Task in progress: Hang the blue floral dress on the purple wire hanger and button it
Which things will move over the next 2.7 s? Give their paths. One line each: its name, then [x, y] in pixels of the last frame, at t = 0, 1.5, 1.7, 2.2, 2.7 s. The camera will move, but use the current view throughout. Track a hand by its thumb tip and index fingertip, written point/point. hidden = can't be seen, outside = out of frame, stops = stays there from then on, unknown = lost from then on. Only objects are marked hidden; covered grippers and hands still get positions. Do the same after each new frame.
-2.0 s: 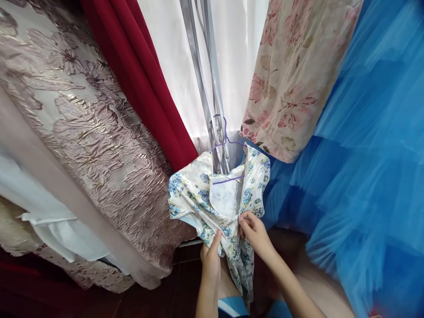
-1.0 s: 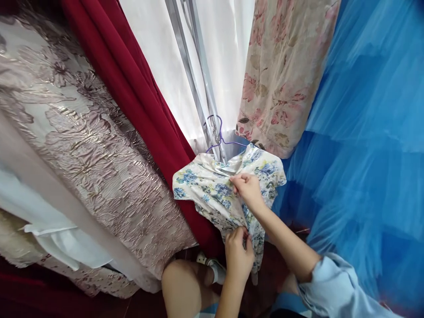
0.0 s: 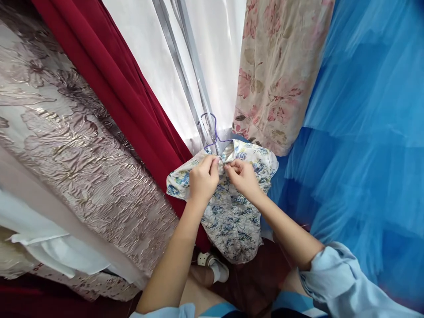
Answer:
blue floral dress: [229, 203] [255, 241] [264, 253] [247, 224] [227, 205]
left hand: [217, 159]/[219, 162] [249, 213]/[252, 197] [255, 232]/[261, 223] [195, 214]/[194, 222] [172, 178]/[174, 175]
right hand: [225, 168]/[227, 173] [244, 241]/[240, 237] [249, 251]/[250, 248] [252, 175]/[253, 176] [246, 175]/[251, 179]

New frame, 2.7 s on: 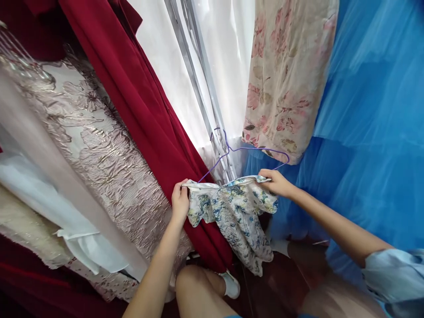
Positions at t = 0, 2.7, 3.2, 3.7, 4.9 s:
blue floral dress: [238, 212] [228, 232] [221, 229] [226, 224] [234, 218]
purple wire hanger: [232, 157] hidden [218, 165] stops
right hand: [257, 183]/[262, 186] [252, 251]/[245, 241] [237, 236]/[240, 245] [247, 241]/[252, 249] [229, 178]/[231, 183]

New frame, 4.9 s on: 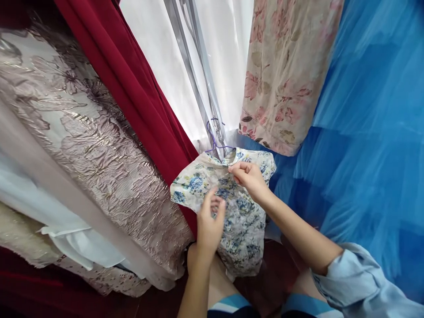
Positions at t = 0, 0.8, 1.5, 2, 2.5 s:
blue floral dress: [233, 208] [223, 201] [258, 240] [256, 230] [219, 219]
left hand: [225, 204]/[220, 189] [167, 175]/[168, 175] [243, 200]/[245, 203] [229, 225]/[230, 228] [157, 194]/[168, 186]
right hand: [228, 168]/[230, 173] [236, 203]/[240, 207] [239, 231]/[234, 221] [263, 180]/[260, 178] [244, 182]/[244, 184]

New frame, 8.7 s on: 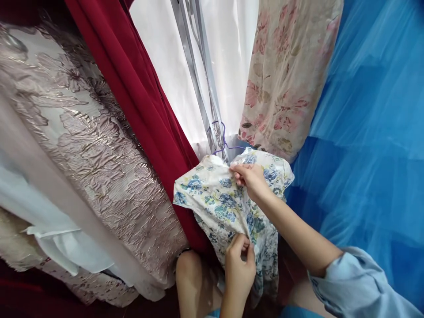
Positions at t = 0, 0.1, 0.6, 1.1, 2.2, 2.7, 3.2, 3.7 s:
blue floral dress: [237, 210] [238, 210] [239, 212] [236, 205] [256, 210] [261, 217] [278, 262] [266, 237]
left hand: [251, 246]/[252, 254] [251, 248]/[252, 254] [229, 178]/[230, 168] [179, 157]/[179, 158] [247, 196]/[244, 183] [237, 204]/[238, 188] [273, 236]/[277, 227] unknown
right hand: [232, 165]/[236, 174] [231, 159]/[235, 168] [238, 171]/[241, 177] [241, 192]/[245, 198] [247, 190]/[243, 188] [257, 204]/[253, 202] [265, 257]/[258, 252] [258, 196]/[254, 194]

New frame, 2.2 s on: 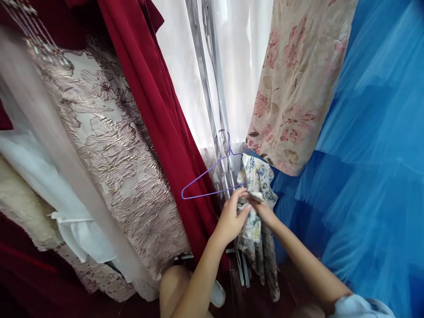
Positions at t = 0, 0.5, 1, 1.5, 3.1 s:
blue floral dress: [257, 221] [262, 229] [273, 278] [263, 250] [239, 218]
left hand: [248, 206]/[246, 192] [237, 213]/[239, 196] [271, 250]/[276, 241] unknown
right hand: [250, 199]/[246, 197] [258, 215]/[255, 212] [261, 271]/[254, 265] [259, 207]/[255, 204] [268, 178]/[264, 175]

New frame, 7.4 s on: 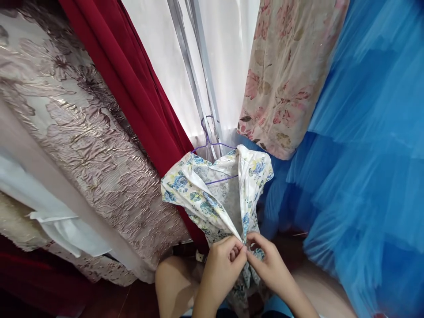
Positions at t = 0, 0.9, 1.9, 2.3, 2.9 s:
blue floral dress: [224, 210] [237, 200] [217, 199] [221, 203] [246, 242]
left hand: [243, 250]/[243, 260] [209, 156]/[209, 158] [179, 149]/[175, 144] [161, 178]/[159, 176] [224, 197]/[226, 194]
right hand: [245, 250]/[245, 247] [248, 253]/[253, 259] [224, 187]/[227, 192] [232, 211]/[235, 215] [223, 233]/[222, 227]

